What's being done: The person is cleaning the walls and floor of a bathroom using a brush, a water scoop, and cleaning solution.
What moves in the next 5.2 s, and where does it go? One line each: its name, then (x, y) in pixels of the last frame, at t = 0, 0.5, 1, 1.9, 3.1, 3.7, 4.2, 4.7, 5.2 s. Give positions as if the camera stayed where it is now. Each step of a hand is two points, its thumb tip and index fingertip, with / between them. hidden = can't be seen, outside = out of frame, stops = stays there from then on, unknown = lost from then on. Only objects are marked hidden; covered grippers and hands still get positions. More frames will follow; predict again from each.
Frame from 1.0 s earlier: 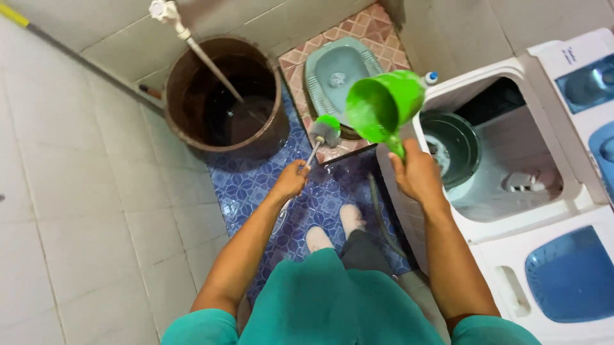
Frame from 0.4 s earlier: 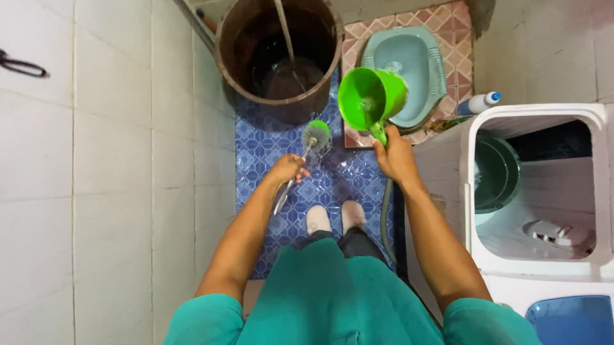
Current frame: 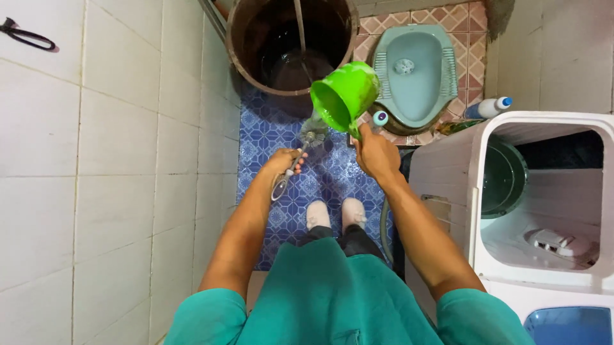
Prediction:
green plastic water scoop: (345, 98) (330, 96) (330, 79) (505, 172) (474, 182) (520, 183) hidden hidden hidden
toilet brush with green and grey bristles: (303, 151) (288, 152) (281, 150) (296, 152) (435, 151) (401, 143) (298, 159) (197, 205) (83, 244)
left hand: (302, 151)/(306, 155) (286, 150)/(294, 155) (279, 147)/(292, 151) (297, 149)/(310, 151) (424, 154)/(440, 159) (400, 152)/(410, 154) (315, 162)/(318, 158) (214, 201)/(220, 191) (98, 231)/(110, 220)
right hand: (356, 143)/(362, 137) (341, 139)/(346, 133) (334, 125)/(338, 121) (503, 179)/(498, 176) (488, 180)/(483, 179) (438, 147)/(432, 145) (324, 181)/(317, 175) (232, 205)/(237, 208) (118, 223)/(121, 224)

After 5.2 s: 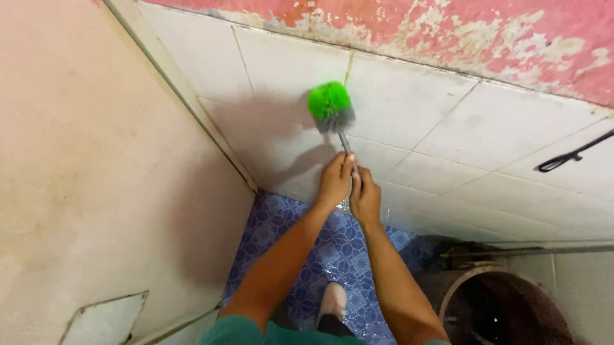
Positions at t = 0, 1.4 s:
toilet brush with green and grey bristles: (343, 142) (298, 138)
left hand: (353, 158)/(357, 163) (305, 134)/(320, 140)
right hand: (355, 174)/(352, 172) (326, 158)/(322, 146)

